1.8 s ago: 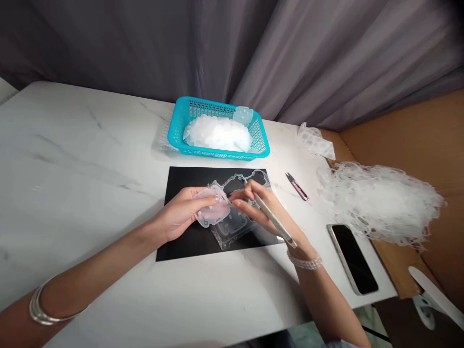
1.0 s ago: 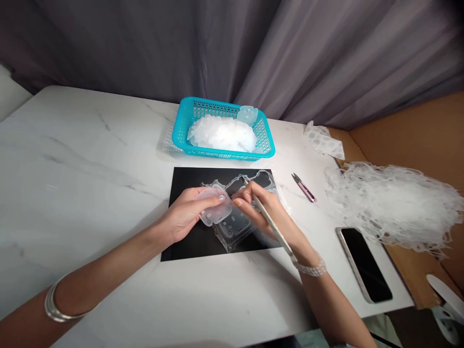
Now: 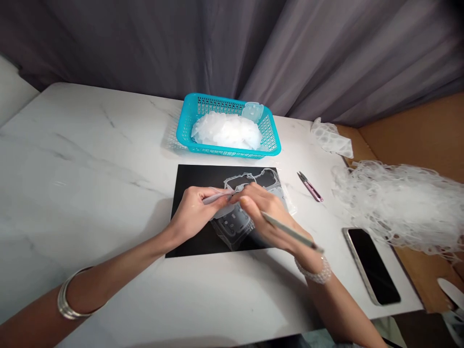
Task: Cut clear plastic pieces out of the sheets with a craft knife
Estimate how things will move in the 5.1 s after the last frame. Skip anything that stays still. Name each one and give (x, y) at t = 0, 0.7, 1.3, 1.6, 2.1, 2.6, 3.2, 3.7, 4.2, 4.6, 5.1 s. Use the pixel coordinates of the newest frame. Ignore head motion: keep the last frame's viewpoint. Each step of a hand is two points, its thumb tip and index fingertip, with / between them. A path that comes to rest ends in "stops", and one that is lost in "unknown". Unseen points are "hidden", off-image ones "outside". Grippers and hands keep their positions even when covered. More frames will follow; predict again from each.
white craft knife: (283, 228) (249, 201) (246, 193) (235, 200) (237, 208) (289, 187) (289, 185) (283, 184) (281, 181) (274, 180) (340, 210)
clear square plastic piece: (221, 201) (218, 199) (220, 216) (215, 222) (210, 221) (226, 223) (220, 212) (219, 208) (217, 200) (225, 201) (213, 190)
left hand: (233, 195)/(234, 195) (230, 194)/(230, 196) (229, 204)/(229, 215) (229, 209)/(230, 218) (228, 211)/(224, 222) (238, 214)/(246, 211) (225, 186)/(232, 184) (221, 182)/(228, 180) (216, 178)/(222, 171) (220, 182)/(228, 178) (211, 185)/(214, 169)
right hand: (245, 195)/(237, 210) (236, 195)/(231, 201) (243, 191)/(240, 193) (231, 201)/(225, 206) (233, 205)/(232, 212) (251, 177)/(242, 191) (240, 197)/(247, 217) (237, 199)/(245, 214) (240, 196)/(235, 200) (238, 195)/(240, 200) (309, 204)/(303, 218)

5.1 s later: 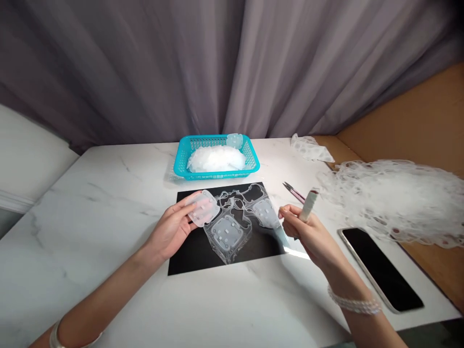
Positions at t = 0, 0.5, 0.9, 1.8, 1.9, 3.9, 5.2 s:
white craft knife: (307, 208) (319, 220) (276, 216) (245, 265) (242, 267) hidden (242, 253)
clear square plastic piece: (227, 233) (227, 233) (227, 233) (223, 231) (223, 230) hidden (220, 245)
left hand: (200, 203)/(203, 191) (200, 143)/(181, 125) (216, 206)/(216, 191) (217, 266)/(216, 244) (216, 267)/(216, 245) (214, 274)/(225, 248) (229, 248)/(237, 223)
right hand: (280, 207)/(282, 222) (296, 215)/(302, 235) (280, 218)/(278, 209) (222, 251)/(214, 248) (222, 252)/(212, 247) unknown

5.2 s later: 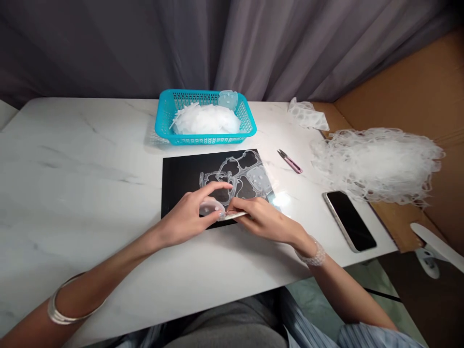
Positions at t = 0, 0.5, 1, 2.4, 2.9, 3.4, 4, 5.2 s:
white craft knife: (235, 215) (265, 187) (274, 189) (331, 200) (315, 195) (329, 187) (296, 187) (266, 148)
clear square plastic piece: (212, 209) (212, 202) (211, 206) (199, 178) hidden hidden hidden hidden
clear square plastic piece: (257, 180) (257, 180) (257, 180) (257, 180) (257, 180) (257, 180) (256, 182) (219, 172)
clear plastic sheet frame: (233, 178) (233, 178) (233, 178) (233, 178) (233, 178) (235, 176) (234, 190) (241, 195)
left hand: (222, 211)/(231, 187) (223, 195)/(219, 163) (222, 197)/(223, 164) (200, 173)/(204, 158) (205, 127)/(202, 105) (256, 206)/(259, 192) (246, 169)/(244, 167) (203, 178)/(208, 176)
right hand: (236, 214)/(231, 219) (247, 190)/(239, 188) (231, 197)/(228, 198) (304, 190)/(286, 201) (304, 187)/(288, 196) (318, 167)/(296, 179) (282, 179)/(291, 185) (253, 137)/(240, 132)

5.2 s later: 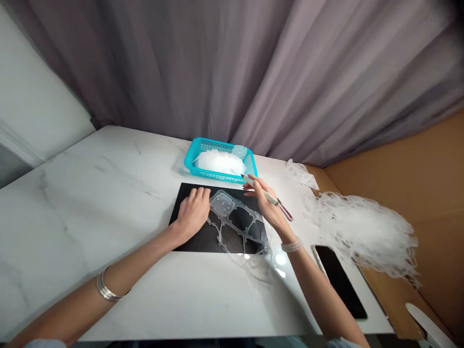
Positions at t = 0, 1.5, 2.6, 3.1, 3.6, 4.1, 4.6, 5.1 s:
white craft knife: (262, 191) (238, 231) (252, 208) (294, 202) (285, 208) (277, 215) (271, 224) (252, 218)
clear square plastic piece: (223, 203) (222, 203) (222, 197) (256, 193) (229, 207) (230, 209) (231, 208) (237, 218)
clear plastic sheet frame: (238, 226) (226, 222) (231, 222) (236, 218) (241, 222) stops
left hand: (210, 204)/(213, 204) (212, 227)/(216, 220) (212, 229)/(220, 214) (225, 205)/(229, 205) (239, 207)/(238, 204) (236, 199)/(239, 206) (239, 211)/(227, 215) (246, 214)/(247, 219)
right hand: (253, 181)/(245, 176) (225, 219)/(220, 221) (240, 198)/(230, 196) (270, 192)/(266, 188) unknown

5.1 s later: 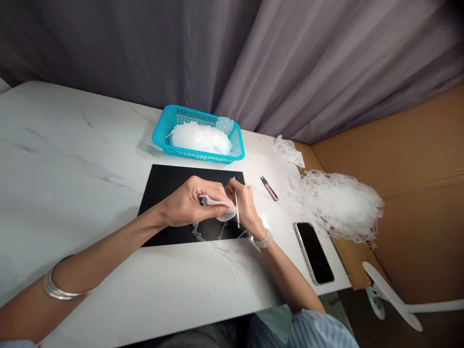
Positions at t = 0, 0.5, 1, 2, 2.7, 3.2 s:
white craft knife: (236, 206) (290, 223) (285, 214) (285, 234) (257, 225) (298, 240)
clear square plastic piece: (219, 207) (214, 190) (219, 195) (224, 203) (215, 193) hidden
left hand: (229, 206)/(230, 211) (229, 188)/(233, 186) (228, 185)/(228, 187) (232, 192)/(236, 193) (203, 166)/(220, 174) unknown
right hand: (229, 190)/(238, 196) (242, 190)/(267, 203) (239, 187)/(264, 196) (244, 199)/(273, 207) (232, 192)/(251, 204) (276, 210)/(282, 227)

